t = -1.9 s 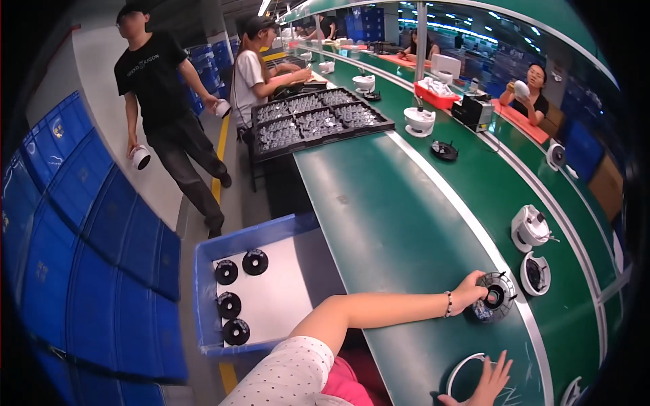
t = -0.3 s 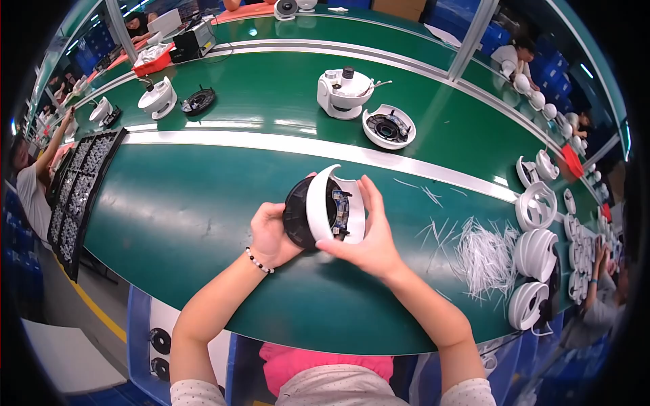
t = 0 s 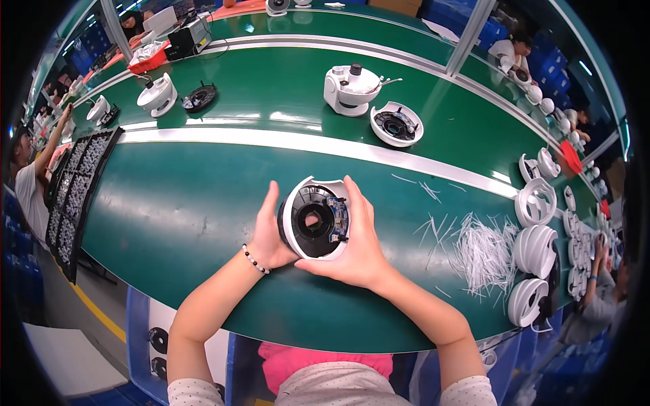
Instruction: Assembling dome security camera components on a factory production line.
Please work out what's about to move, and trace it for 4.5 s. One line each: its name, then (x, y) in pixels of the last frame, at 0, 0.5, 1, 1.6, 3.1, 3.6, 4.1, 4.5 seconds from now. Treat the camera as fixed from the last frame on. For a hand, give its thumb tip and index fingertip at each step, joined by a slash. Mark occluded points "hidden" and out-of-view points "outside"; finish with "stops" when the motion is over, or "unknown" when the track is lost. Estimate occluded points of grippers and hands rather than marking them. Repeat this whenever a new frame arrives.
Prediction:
black round camera module with circuit board: (313, 220) (290, 227) (269, 235) (253, 217) (251, 93) stops
black round camera module with circuit board: (199, 97) (199, 97) (199, 97) (199, 97) (199, 97) (232, 98) (241, 106) (181, 141)
white plastic housing ring: (317, 219) (290, 226) (269, 235) (250, 217) (252, 93) stops
white plastic housing ring: (530, 301) (530, 301) (530, 301) (530, 301) (501, 310) (380, 248) (228, 266) (219, 250)
left hand: (281, 185)/(326, 188) (263, 196)/(303, 190) (248, 194)/(290, 202) (223, 183)/(258, 183) (249, 82)/(243, 75) (230, 96)/(214, 85) (238, 100)/(237, 102) (184, 159)/(184, 143)
right hand: (305, 263)/(352, 180) (282, 267)/(315, 186) (271, 273)/(283, 188) (247, 253)/(270, 175) (503, 310)/(505, 309) (387, 287)/(391, 284) (263, 295)/(259, 236) (241, 294)/(248, 212)

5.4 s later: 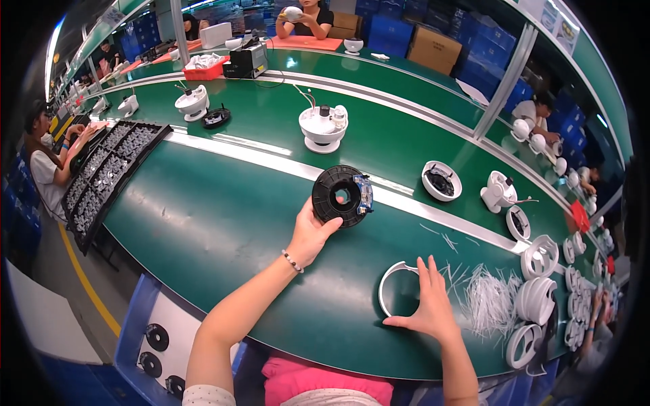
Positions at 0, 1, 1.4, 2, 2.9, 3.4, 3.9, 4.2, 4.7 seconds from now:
black round camera module with circuit board: (341, 196) (302, 229) (283, 227) (265, 224) (235, 209) (276, 226) (295, 137) (292, 127) (292, 127)
black round camera module with circuit board: (216, 118) (216, 118) (216, 118) (216, 118) (216, 118) (216, 118) (216, 118) (216, 118) (242, 128)
white plastic housing ring: (404, 292) (308, 229) (286, 229) (272, 227) (238, 208) (277, 229) (297, 137) (292, 127) (292, 127)
white plastic housing ring: (526, 345) (526, 345) (526, 345) (526, 345) (526, 345) (526, 345) (499, 359) (494, 354) (352, 282)
left hand: (341, 222)/(332, 192) (283, 198)/(325, 206) (275, 200)/(311, 205) (268, 190)/(314, 202) (242, 194)/(273, 194) (251, 204)/(278, 202) (275, 130)/(278, 129) (281, 114)/(276, 110) (233, 124)/(227, 113)
right hand: (388, 324)/(426, 259) (299, 275)/(348, 198) (283, 273)/(320, 204) (290, 271)/(309, 190) (270, 249)/(272, 200) (279, 288)/(270, 260) (477, 362)/(490, 359) (484, 361)/(487, 362) (343, 327)/(341, 324)

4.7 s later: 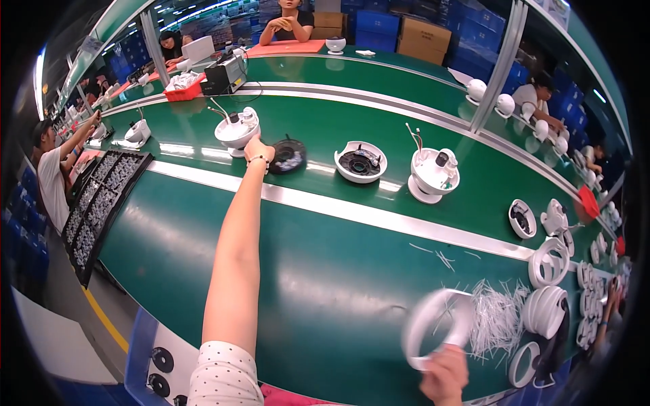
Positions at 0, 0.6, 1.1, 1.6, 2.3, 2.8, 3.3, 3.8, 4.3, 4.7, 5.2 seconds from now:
black round camera module with circuit board: (286, 156) (301, 162) (272, 218) (255, 225) (233, 265) (218, 254) (186, 237) (177, 238) (171, 236) (168, 240) (161, 220)
white plastic housing ring: (439, 329) (316, 348) (285, 333) (268, 287) (217, 271) (200, 255) (181, 232) (171, 233) (164, 235) (163, 238) (157, 220)
left hand: (272, 149)/(262, 136) (288, 158)/(278, 150) (268, 228)/(257, 210) (262, 239)/(239, 212) (230, 222)/(269, 240) (219, 221)/(253, 229) (185, 211)/(232, 210) (196, 213)/(218, 218) (194, 213)/(211, 220) (186, 204)/(214, 223) (163, 207)/(198, 205)
right hand: (429, 367)/(428, 367) (316, 373)/(337, 327) (295, 354)/(316, 283) (279, 310)/(325, 246) (239, 304)/(266, 232) (224, 295)/(254, 220) (206, 289)/(241, 195) (189, 277)/(203, 201) (186, 280)/(191, 207) (184, 285)/(187, 212) (173, 264)/(188, 204)

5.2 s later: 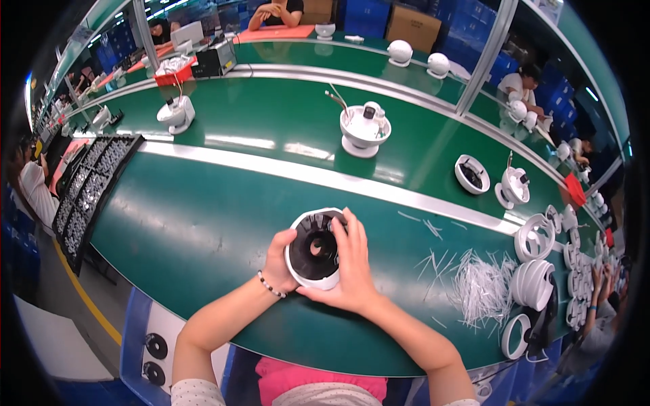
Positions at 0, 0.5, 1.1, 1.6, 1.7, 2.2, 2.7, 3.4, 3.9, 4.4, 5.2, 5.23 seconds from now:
black round camera module with circuit board: (318, 248) (323, 207) (273, 137) stops
black round camera module with circuit board: hidden hidden hidden (168, 383) (168, 383) (170, 376) (178, 369) (183, 374) (142, 352) (160, 216) (222, 181) (224, 182)
black round camera module with circuit board: hidden hidden hidden (199, 391) (199, 391) (199, 391) (199, 391) (199, 391) (165, 377) (160, 262) (152, 228) (152, 228)
white plastic housing ring: (318, 250) (326, 209) (275, 137) stops
white plastic housing ring: (516, 336) (516, 336) (508, 329) (483, 254) (431, 256) (305, 287) (299, 295) (285, 296) (280, 284) (285, 270) (272, 266) (272, 265)
left hand: (290, 225)/(329, 217) (277, 187)/(296, 185) (243, 132)/(244, 129) (138, 324)/(131, 324) (160, 353)/(154, 357) (179, 371)/(167, 379) (180, 373)/(181, 382) (183, 377)/(189, 386) (134, 363)/(134, 363) (154, 204)/(156, 212) (220, 185)/(215, 171) (224, 186)/(218, 172)
right hand: (305, 289)/(336, 221) (342, 307)/(350, 272) (492, 329)/(497, 331) (458, 286)/(468, 289) (414, 283)/(429, 281) (312, 321)/(310, 315) (308, 327)/(299, 325) (291, 330)/(284, 325) (284, 324)/(282, 318) (300, 305)/(292, 302) (286, 307)/(273, 244) (283, 307)/(270, 244)

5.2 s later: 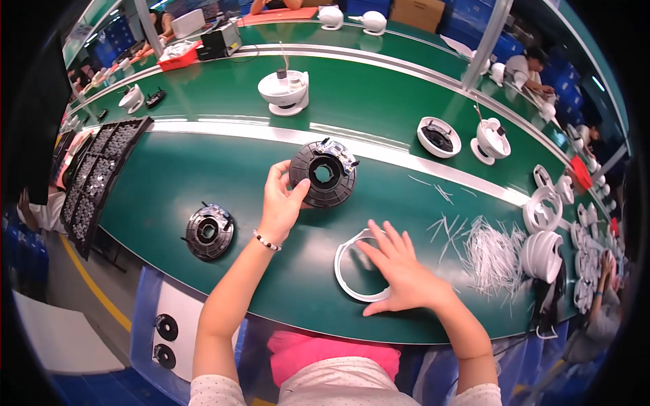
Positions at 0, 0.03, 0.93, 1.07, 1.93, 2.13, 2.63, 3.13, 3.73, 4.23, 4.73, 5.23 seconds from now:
black round camera module with circuit board: (323, 174) (325, 174) (328, 193) (319, 199) (319, 202) (316, 202) (320, 205) (317, 211) (307, 179) (319, 118) (330, 113) (330, 113)
black round camera module with circuit board: (209, 231) (209, 231) (209, 231) (209, 231) (209, 231) (209, 231) (209, 231) (209, 231) (209, 231) (209, 231) (209, 231) (201, 187)
white plastic housing ring: (366, 267) (365, 266) (339, 192) (328, 199) (322, 207) (321, 207) (321, 208) (316, 212) (306, 179) (321, 118) (331, 113) (331, 113)
white plastic housing ring: (546, 256) (546, 256) (546, 256) (546, 256) (546, 256) (546, 256) (546, 256) (546, 256) (546, 256) (527, 237) (537, 246) (479, 179)
left hand: (304, 178)/(295, 164) (309, 180)/(299, 165) (294, 193)/(324, 179) (289, 181)/(325, 176) (293, 175)/(331, 177) (294, 176)/(330, 176) (297, 182)/(329, 178) (284, 173)/(333, 183) (282, 160)/(307, 159) (300, 108)/(310, 110) (198, 156)/(201, 149) (213, 182)/(219, 168)
right hand: (374, 309)/(365, 244) (371, 309)/(361, 244) (322, 234)/(369, 157) (313, 241)/(359, 159) (319, 253)/(342, 164) (317, 253)/(343, 166) (315, 248)/(338, 171) (319, 251)/(333, 169) (294, 222)/(337, 163) (533, 239)/(544, 236) (541, 245)/(544, 247) (471, 221)/(472, 214)

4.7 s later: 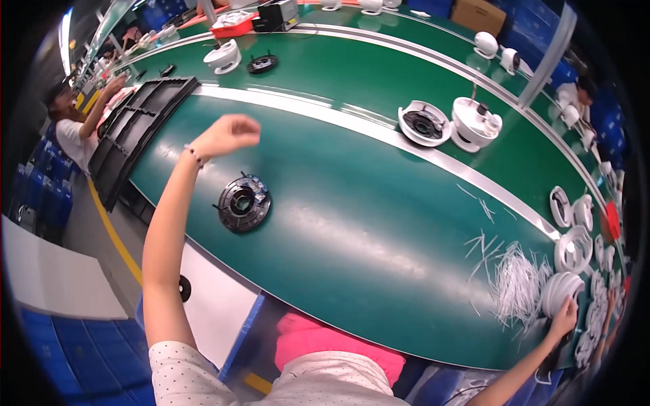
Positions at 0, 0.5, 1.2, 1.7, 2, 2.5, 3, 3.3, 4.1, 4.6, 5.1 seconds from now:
black round camera module with circuit board: (244, 203) (268, 188) (295, 181) (332, 169) (319, 168) (304, 173) (292, 165) (291, 168) (274, 159) (305, 128) (360, 95)
white plastic housing ring: (566, 295) (561, 249) (378, 230) (372, 177) (325, 166) (303, 164) (291, 162) (287, 166) (270, 157) (305, 127) (361, 95)
white plastic housing ring: hidden hidden (548, 289) (548, 289) (548, 289) (548, 289) (548, 289) (548, 289) (548, 289) (548, 289) (513, 281)
left hand: (256, 141)/(260, 131) (274, 176)/(282, 159) (280, 163)/(283, 149) (317, 167)/(318, 145) (287, 142)/(325, 144) (287, 138)/(319, 143) (272, 130)/(302, 135) (274, 134)/(300, 138) (247, 134)/(279, 137) (287, 101)/(309, 111) (339, 70)/(339, 75)
right hand: (569, 297)/(570, 298) (541, 283)/(544, 277) (362, 263)/(391, 207) (340, 204)/(414, 157) (297, 198)/(368, 138) (286, 202)/(330, 128) (273, 198)/(311, 122) (271, 199)/(294, 127) (250, 184)/(279, 121) (294, 180)/(309, 140) (505, 267)/(509, 269)

